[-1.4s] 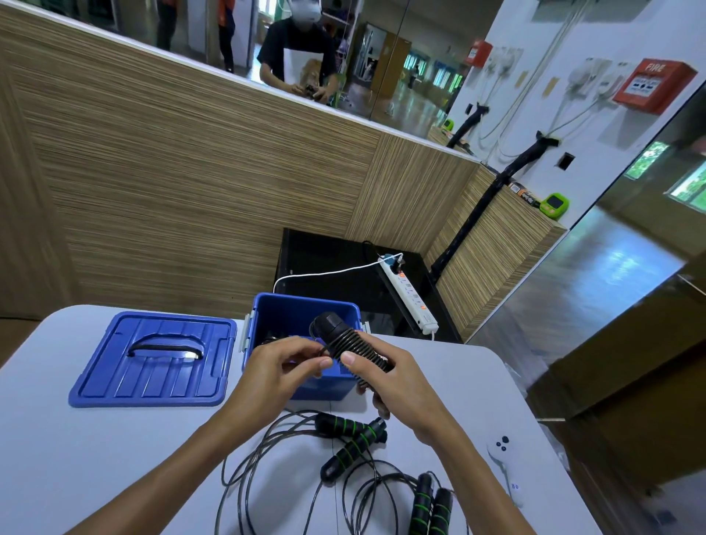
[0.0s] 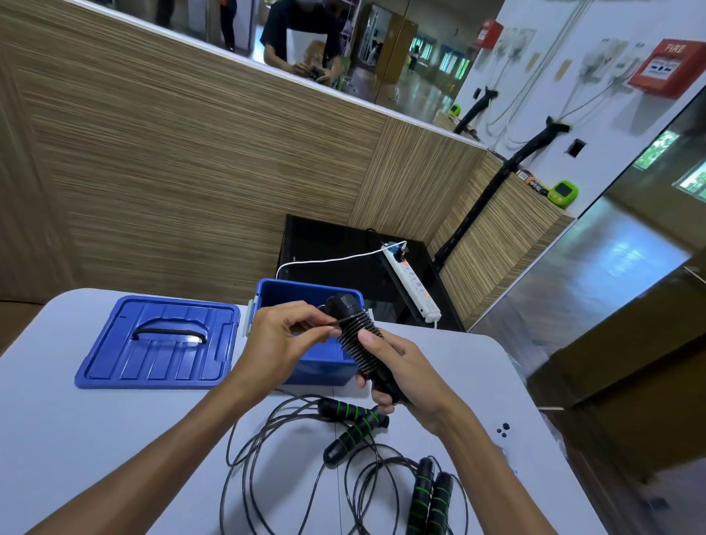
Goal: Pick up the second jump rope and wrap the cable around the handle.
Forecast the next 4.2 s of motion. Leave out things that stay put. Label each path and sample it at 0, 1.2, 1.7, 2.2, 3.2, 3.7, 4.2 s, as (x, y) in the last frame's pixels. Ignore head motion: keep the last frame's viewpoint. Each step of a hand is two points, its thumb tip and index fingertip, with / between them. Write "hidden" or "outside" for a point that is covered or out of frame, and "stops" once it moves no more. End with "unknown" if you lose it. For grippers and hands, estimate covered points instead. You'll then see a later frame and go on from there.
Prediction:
left hand: (339, 335)/(339, 324) (345, 345)/(343, 344) (341, 332)/(346, 331) (348, 341)/(350, 331) (343, 346)/(340, 341) (340, 353)/(334, 338) (349, 345)/(344, 343)
right hand: (361, 333)/(348, 347) (347, 391)/(371, 321) (354, 369)/(372, 309) (359, 372)/(377, 314) (349, 380)/(367, 320) (344, 378)/(359, 321) (351, 384)/(366, 326)

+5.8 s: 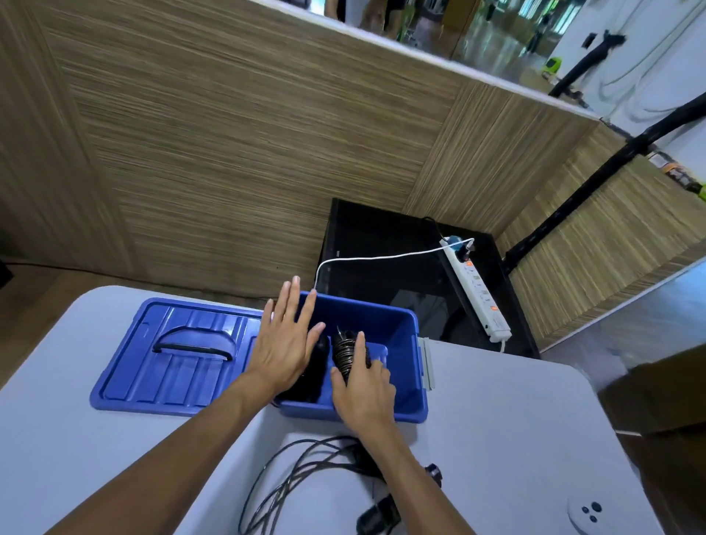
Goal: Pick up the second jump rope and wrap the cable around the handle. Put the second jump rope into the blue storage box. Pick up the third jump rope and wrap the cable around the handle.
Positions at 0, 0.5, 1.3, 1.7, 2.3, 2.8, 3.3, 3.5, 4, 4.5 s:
black jump rope, coiled around its handles: (346, 355) (335, 367) stops
jump rope with green-striped black handles: (377, 485) (377, 485) (377, 485) (392, 493) (386, 481) (380, 453) (358, 347) (364, 286) (354, 259) (364, 246)
left hand: (318, 324)/(306, 298) (313, 324)/(303, 299) (381, 408)/(392, 389) (402, 504)/(407, 460) (383, 524)/(388, 473) (386, 502)/(397, 443) (345, 398)/(350, 347) (338, 333)/(351, 276) (321, 295)/(348, 247) (325, 282)/(361, 225)
right hand: (334, 363)/(362, 328) (330, 386)/(339, 344) (421, 449)/(430, 427) outside/(423, 472) outside/(418, 476) (408, 478)/(410, 434) (382, 383)/(380, 322) (378, 324)/(390, 261) (364, 285)/(383, 228) (391, 277)/(395, 228)

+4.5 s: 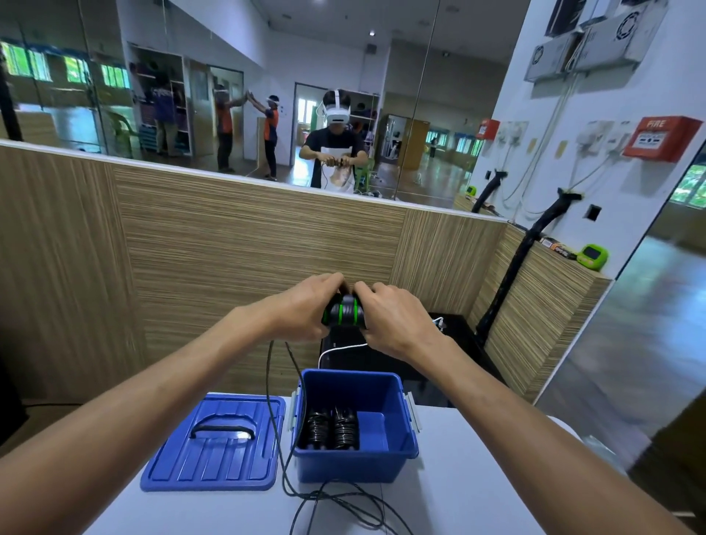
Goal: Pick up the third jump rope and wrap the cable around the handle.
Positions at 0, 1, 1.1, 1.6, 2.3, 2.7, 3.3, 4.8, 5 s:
jump rope with green-striped black handles: (345, 310) (359, 267) (359, 264) (353, 259) (359, 348) (347, 324) (361, 335) (362, 337) (351, 345)
left hand: (325, 327)/(341, 295) (346, 313)/(359, 321) (356, 309)/(366, 312) (383, 337)/(383, 366) (378, 317)/(367, 318) (381, 351)/(388, 329) (381, 336)/(388, 369) (378, 390)/(378, 420) (353, 394)/(348, 410)
right hand: (360, 321)/(358, 294) (354, 293)/(381, 274) (345, 292)/(381, 274) (358, 293)/(367, 275) (380, 357)/(381, 325) (376, 346)/(376, 311) (377, 356)/(377, 314) (380, 352)/(375, 338) (357, 372)/(350, 339)

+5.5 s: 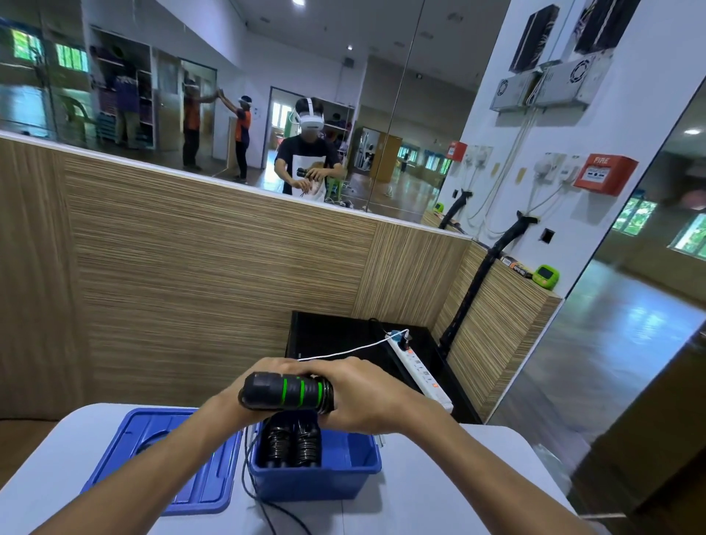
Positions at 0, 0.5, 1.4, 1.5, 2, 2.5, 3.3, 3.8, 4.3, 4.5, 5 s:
jump rope with green-striped black handles: (298, 393) (287, 425) (301, 387) (306, 389) (315, 360) (314, 371) (320, 367) (323, 373) (298, 402) (293, 425) (298, 423)
left hand: (308, 385)/(313, 394) (315, 363)/(295, 361) (290, 365)/(288, 358) (280, 378)/(285, 368) (318, 381)/(323, 393) (309, 405)/(316, 392) (329, 370)/(335, 398) (331, 407)/(333, 438) (311, 430)/(302, 420) (296, 422)/(300, 404) (307, 368)/(295, 371)
right hand: (316, 421)/(284, 375) (269, 451)/(303, 393) (283, 399)/(316, 356) (284, 397)/(313, 350) (315, 371)/(322, 329) (313, 383)/(325, 350) (324, 383)/(337, 344) (331, 390)/(344, 374) (299, 439)/(306, 396) (282, 467)/(292, 411) (299, 447)/(320, 394)

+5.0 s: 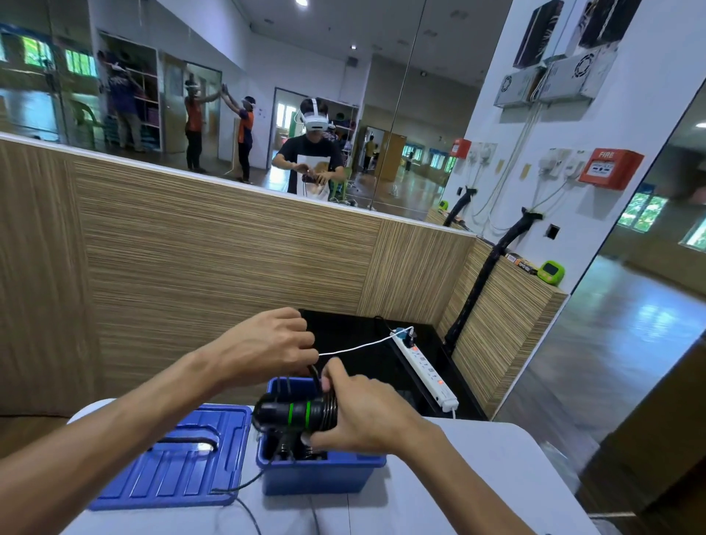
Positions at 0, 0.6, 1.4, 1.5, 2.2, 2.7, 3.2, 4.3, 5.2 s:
jump rope with green-striped black handles: (303, 414) (324, 361) (331, 344) (330, 344) (325, 355) (305, 384) (302, 382) (325, 316) (335, 336)
left hand: (312, 361)/(300, 364) (327, 382)/(323, 375) (337, 363)/(351, 383) (335, 359)/(348, 382) (324, 390)/(329, 418) (309, 413)/(310, 402) (307, 344)/(306, 340) (338, 354)/(348, 389) (325, 366)/(312, 399)
right hand: (305, 437)/(325, 386) (319, 378)/(323, 329) (333, 383)/(337, 315) (329, 382)/(337, 316) (323, 372)/(341, 330) (302, 416)/(309, 368) (282, 422)/(317, 361) (320, 346)/(338, 290) (321, 354)/(348, 320)

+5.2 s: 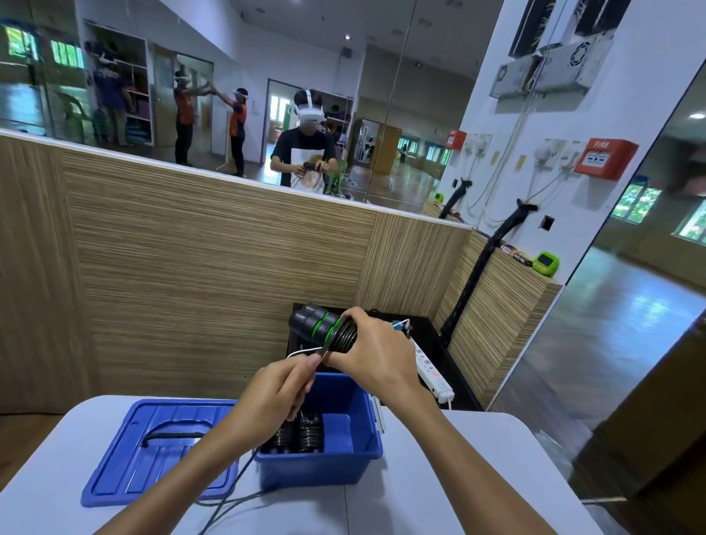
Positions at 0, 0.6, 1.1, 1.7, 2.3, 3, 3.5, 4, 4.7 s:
jump rope with green-striped black handles: (329, 329) (313, 367) (309, 391) (313, 343) (317, 341) (334, 345) (313, 394) (298, 424) (294, 423)
left hand: (319, 359)/(307, 392) (298, 382)/(293, 376) (301, 359)/(296, 352) (306, 368)/(298, 360) (316, 347)/(326, 375) (318, 385)/(320, 411) (297, 397)/(296, 393) (300, 376)/(294, 369) (295, 385)/(283, 379)
right hand: (316, 347)/(342, 313) (300, 404)/(315, 350) (293, 414)/(314, 358) (303, 360)/(312, 305) (315, 359)/(319, 311) (324, 366)/(341, 321) (302, 435)/(308, 374) (286, 453)/(314, 399) (288, 451)/(297, 397)

